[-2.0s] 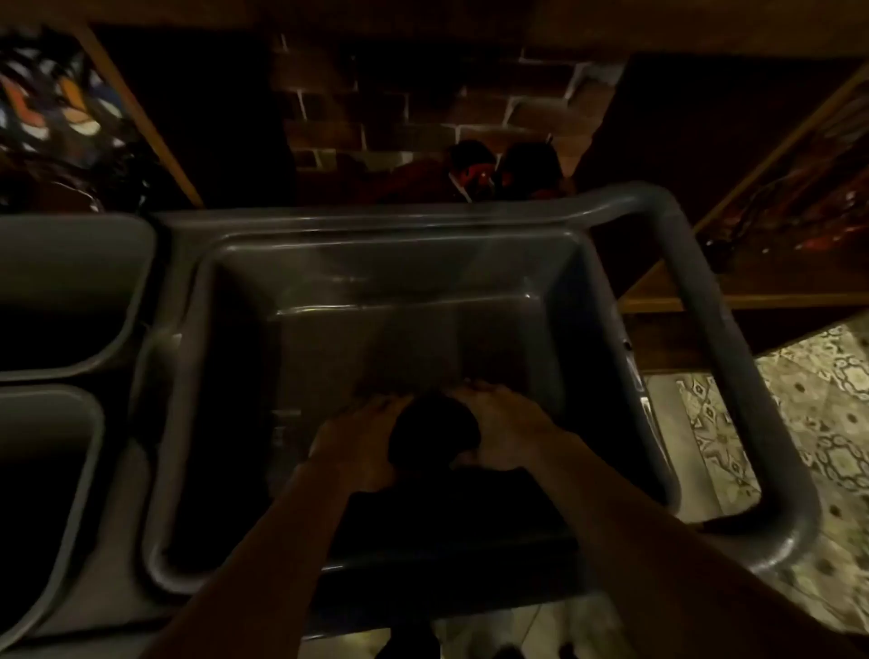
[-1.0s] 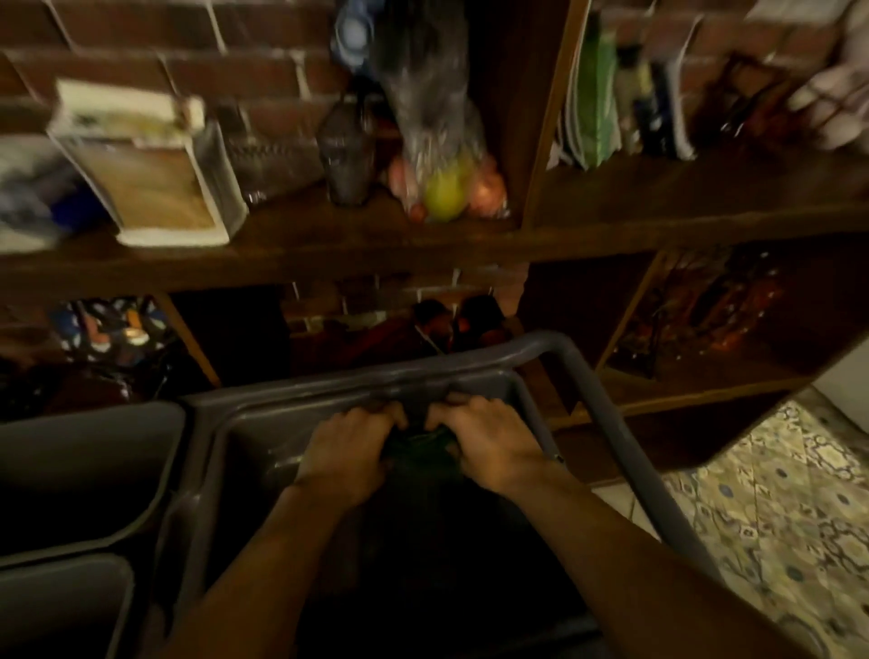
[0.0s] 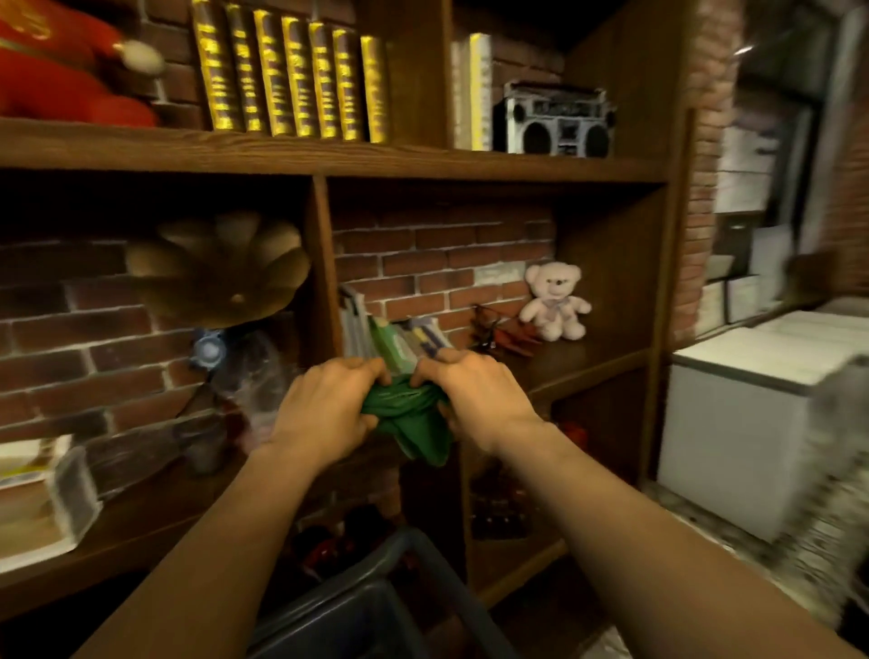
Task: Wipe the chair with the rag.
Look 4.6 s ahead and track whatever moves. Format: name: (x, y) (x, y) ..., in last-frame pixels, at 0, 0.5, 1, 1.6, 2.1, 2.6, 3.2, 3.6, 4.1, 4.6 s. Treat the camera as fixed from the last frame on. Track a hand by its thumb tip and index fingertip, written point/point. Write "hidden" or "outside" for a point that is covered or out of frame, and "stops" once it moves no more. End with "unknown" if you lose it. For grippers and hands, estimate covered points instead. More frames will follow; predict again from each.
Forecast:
green rag: (410, 416) (831, 428) outside outside outside outside outside outside outside outside
left hand: (380, 419)/(391, 380) (781, 426)/(809, 384) outside outside outside outside outside outside outside outside
right hand: (447, 399)/(413, 375) outside/(840, 384) outside outside outside outside outside outside outside outside

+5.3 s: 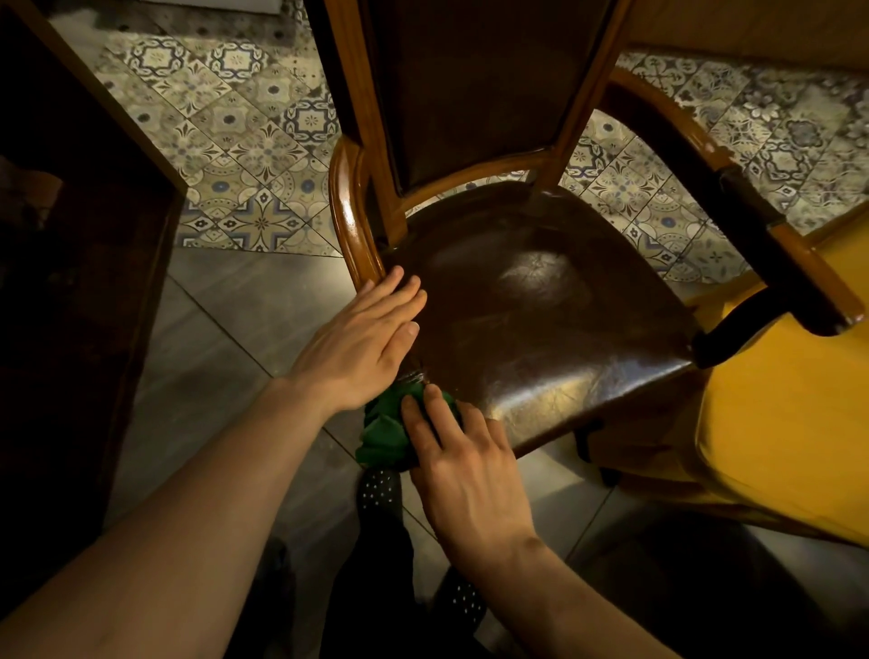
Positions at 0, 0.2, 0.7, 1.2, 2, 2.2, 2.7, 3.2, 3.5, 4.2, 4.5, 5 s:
green rag: (391, 431) (401, 446) (424, 519) (523, 470) outside outside (818, 88) (716, 143) (711, 152) (679, 106) (781, 65) (809, 199)
left hand: (411, 317)/(425, 286) (416, 317)/(428, 286) (424, 320)/(429, 288) (530, 414)/(537, 338) outside outside (775, 108)/(822, 57) (728, 146)/(717, 124) (711, 80)/(697, 70) (690, 54)/(681, 58) (717, 19)/(704, 16) (801, 172)/(813, 146)
right hand: (422, 465)/(421, 400) (436, 487)/(431, 423) (461, 532)/(445, 489) (535, 460)/(525, 422) outside outside (840, 118)/(848, 50) (726, 170)/(725, 140) (724, 167)/(721, 137) (690, 109)/(682, 77) (790, 85)/(807, 52) (807, 228)/(825, 175)

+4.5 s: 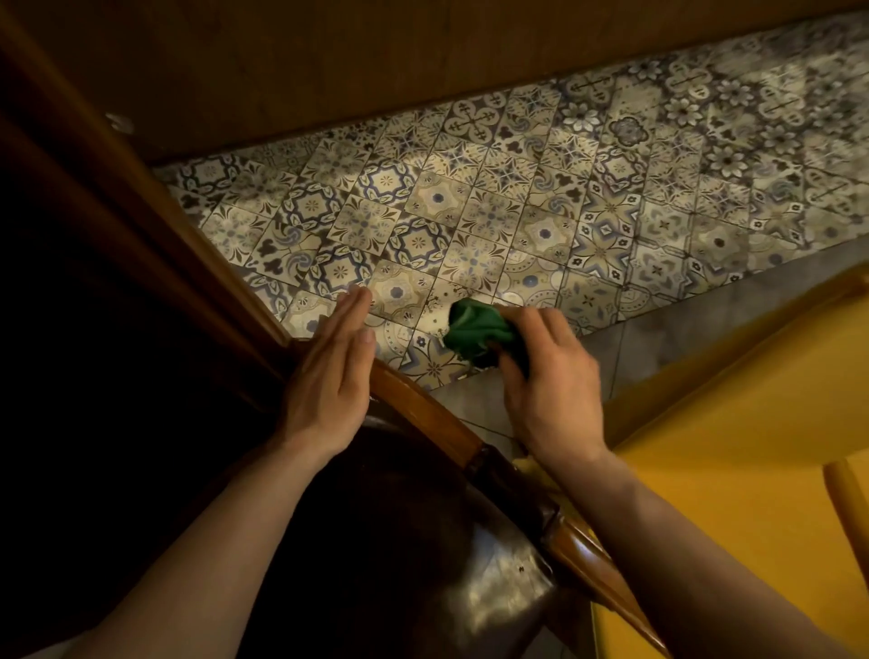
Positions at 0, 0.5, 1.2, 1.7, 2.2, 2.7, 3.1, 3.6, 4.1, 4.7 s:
green rag: (479, 333) (567, 523) (636, 616) outside (530, 492) (468, 430) (400, 362) (430, 382) (518, 483) (607, 511)
left hand: (367, 325)/(370, 284) (541, 502)/(551, 435) (555, 530)/(562, 462) (586, 549)/(585, 469) (556, 579)/(534, 403) (486, 484)/(479, 399) (408, 394)/(403, 347) (443, 408)/(440, 365) (506, 480)/(532, 448) (529, 468)/(499, 416)
right hand: (499, 355)/(501, 315) (578, 561)/(572, 491) outside/(644, 607) outside (532, 478)/(551, 438) (516, 544)/(528, 466) (501, 552)/(528, 465) (498, 549)/(531, 462) (505, 560)/(565, 453) (721, 539)/(722, 414)

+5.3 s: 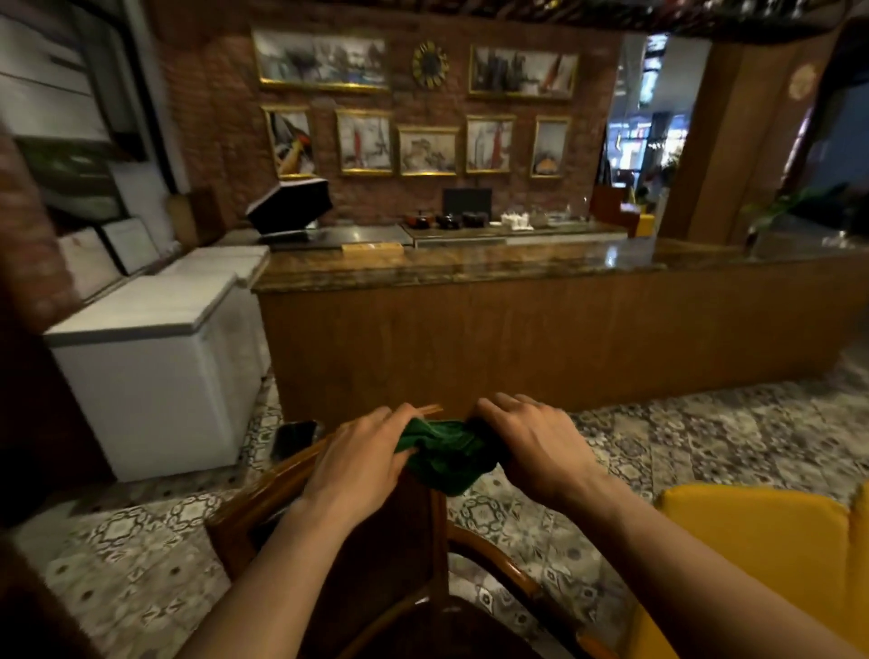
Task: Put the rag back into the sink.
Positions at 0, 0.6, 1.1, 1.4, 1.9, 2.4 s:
green rag: (447, 452) outside hidden hidden hidden hidden
left hand: (416, 446)/(429, 412) outside unknown
right hand: (488, 439)/(472, 415) (44, 511)/outside unknown

